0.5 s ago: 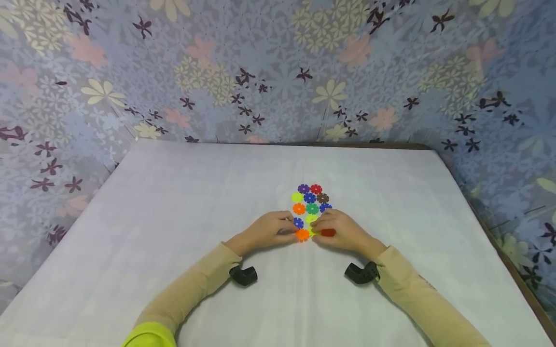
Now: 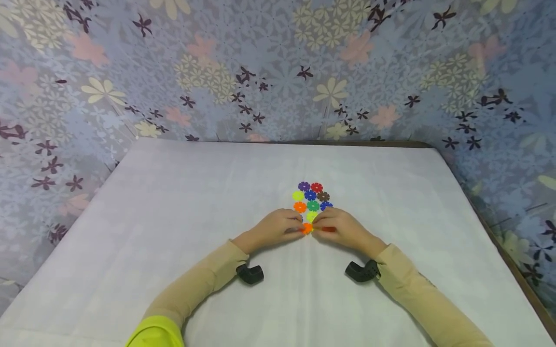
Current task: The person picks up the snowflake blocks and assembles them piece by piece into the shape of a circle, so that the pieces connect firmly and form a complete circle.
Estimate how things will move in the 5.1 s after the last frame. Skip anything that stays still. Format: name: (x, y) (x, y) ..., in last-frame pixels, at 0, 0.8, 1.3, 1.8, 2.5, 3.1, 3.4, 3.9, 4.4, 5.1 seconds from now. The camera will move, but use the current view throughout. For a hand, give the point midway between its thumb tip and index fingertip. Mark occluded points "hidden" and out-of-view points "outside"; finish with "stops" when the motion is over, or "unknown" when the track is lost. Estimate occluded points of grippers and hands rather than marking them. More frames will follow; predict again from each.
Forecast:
orange snowflake block: (308, 228) (300, 208) (299, 209) (299, 215) (295, 210) stops
yellow-green snowflake block: (314, 227) (316, 206) (310, 213) (308, 217) (306, 212) (302, 212) stops
blue snowflake block: (299, 220) (299, 220) (299, 220) (299, 220) (299, 220) (299, 220) (304, 224) (310, 222) (316, 206) (314, 209)
left hand: (310, 232) (304, 212) (304, 213) (305, 218) (302, 212) stops
right hand: (320, 230) (325, 201) (319, 207) (316, 212) (317, 208) (312, 218) (309, 226) (315, 216) (325, 206) (323, 208)

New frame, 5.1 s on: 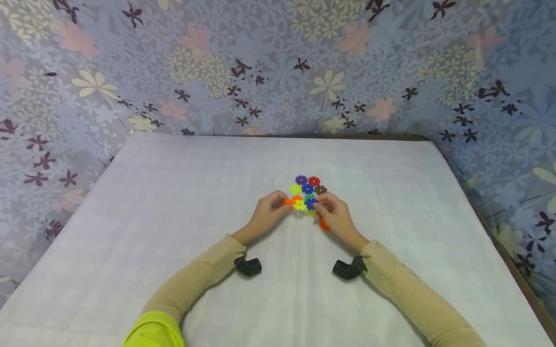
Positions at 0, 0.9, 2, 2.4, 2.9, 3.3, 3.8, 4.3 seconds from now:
orange snowflake block: (289, 202) (294, 211) (290, 225) (286, 223) (283, 222) (287, 224) (293, 227) (291, 230)
yellow-green snowflake block: (299, 204) (302, 211) (296, 215) (292, 214) (289, 213) (292, 213) (295, 214) (294, 217)
blue snowflake block: (311, 204) (310, 205) (302, 206) (297, 205) (297, 206) (296, 204) (296, 206) (298, 208)

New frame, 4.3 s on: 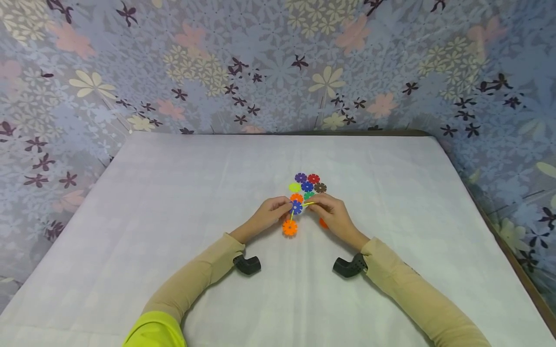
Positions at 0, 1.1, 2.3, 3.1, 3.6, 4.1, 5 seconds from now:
orange snowflake block: (324, 223) (324, 223) (324, 223) (324, 223) (324, 223) (326, 219) (314, 202)
right hand: (314, 205) (316, 203) (315, 207) (331, 201) (332, 205) (330, 218) (324, 200)

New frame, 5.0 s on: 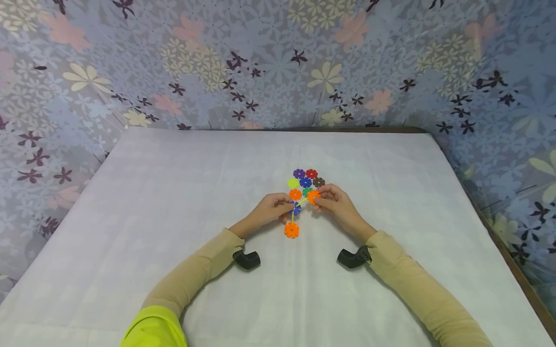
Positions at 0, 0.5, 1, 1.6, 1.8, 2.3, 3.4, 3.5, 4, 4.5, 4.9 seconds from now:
orange snowflake block: (292, 230) (289, 231) (289, 229) (292, 236) (290, 241) (290, 238) (296, 239) (297, 239) (298, 245) stops
yellow-green snowflake block: (293, 218) (291, 218) (291, 218) (291, 224) (289, 229) (289, 226) (292, 228) (292, 228) (294, 234) stops
blue snowflake block: (295, 208) (295, 209) (295, 208) (291, 215) (287, 220) (286, 216) (289, 218) (289, 219) (291, 224) stops
yellow-green snowflake block: (303, 201) (303, 203) (301, 201) (297, 207) (294, 211) (291, 206) (292, 208) (292, 208) (295, 214) stops
orange snowflake block: (314, 198) (311, 199) (309, 197) (305, 200) (301, 204) (297, 197) (296, 197) (296, 197) (299, 204) stops

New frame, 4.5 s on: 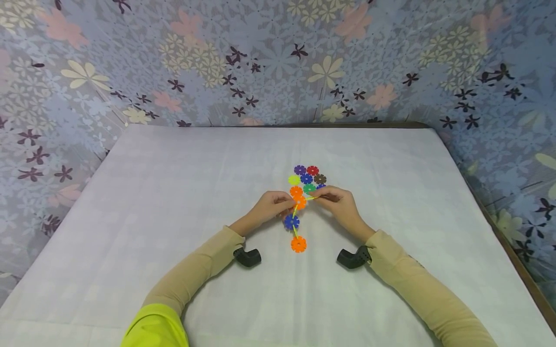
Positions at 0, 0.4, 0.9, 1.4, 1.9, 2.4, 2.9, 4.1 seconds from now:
orange snowflake block: (299, 245) (299, 246) (299, 246) (299, 245) (298, 246) (298, 245) (295, 241) (292, 232)
yellow-green snowflake block: (295, 232) (295, 233) (293, 234) (293, 233) (292, 234) (291, 232) (292, 227) (288, 220)
blue snowflake block: (291, 223) (291, 224) (289, 224) (289, 224) (289, 225) (287, 221) (288, 217) (286, 211)
yellow-green snowflake block: (295, 212) (295, 213) (293, 214) (293, 213) (292, 214) (292, 210) (292, 206) (289, 200)
orange snowflake block: (300, 202) (300, 204) (298, 206) (299, 205) (299, 207) (298, 202) (297, 198) (295, 191)
yellow-green snowflake block: (311, 199) (309, 201) (307, 204) (307, 203) (307, 203) (307, 199) (307, 194) (304, 187)
left hand: (302, 205) (302, 206) (301, 207) (302, 207) (302, 208) (300, 203) (300, 200) (298, 194)
right hand: (320, 198) (319, 201) (317, 203) (318, 204) (318, 205) (315, 201) (303, 240) (301, 231)

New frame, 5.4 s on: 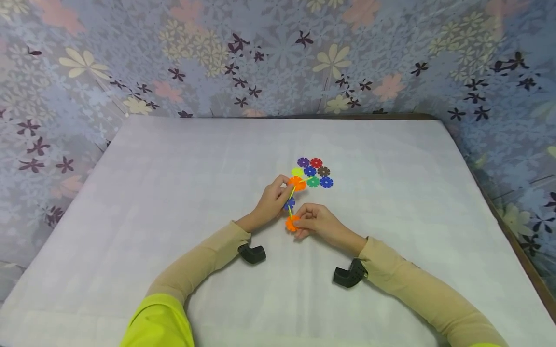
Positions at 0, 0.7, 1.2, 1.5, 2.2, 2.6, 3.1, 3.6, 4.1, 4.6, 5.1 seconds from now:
orange snowflake block: (293, 224) (294, 223) (313, 201) (324, 187) (324, 191) (324, 191) (325, 191) (320, 194) (319, 193) (314, 191) (303, 186)
yellow-green snowflake block: (290, 212) (290, 212) (289, 216) (288, 219) (290, 222) (290, 222) (289, 222) (288, 226) (289, 226) (293, 232) (301, 234)
blue snowflake block: (289, 203) (289, 202) (288, 204) (289, 209) (289, 211) (289, 210) (289, 211) (287, 215) (287, 216) (289, 222) (293, 225)
yellow-green snowflake block: (292, 193) (291, 192) (292, 192) (294, 198) (295, 200) (294, 200) (294, 201) (293, 204) (294, 205) (293, 210) (293, 213)
orange snowflake block: (299, 184) (298, 184) (299, 184) (300, 188) (301, 192) (301, 193) (302, 193) (300, 197) (300, 198) (297, 201) (292, 204)
yellow-green snowflake block: (308, 179) (307, 179) (309, 180) (311, 188) (312, 192) (312, 191) (312, 192) (309, 195) (310, 196) (305, 195) (297, 194)
left hand: (300, 188) (299, 186) (300, 187) (303, 191) (302, 195) (302, 195) (303, 195) (303, 198) (302, 199) (307, 197) (307, 191)
right hand: (301, 221) (300, 221) (316, 202) (332, 183) (332, 188) (332, 188) (332, 189) (328, 191) (328, 193) (324, 189) (315, 193)

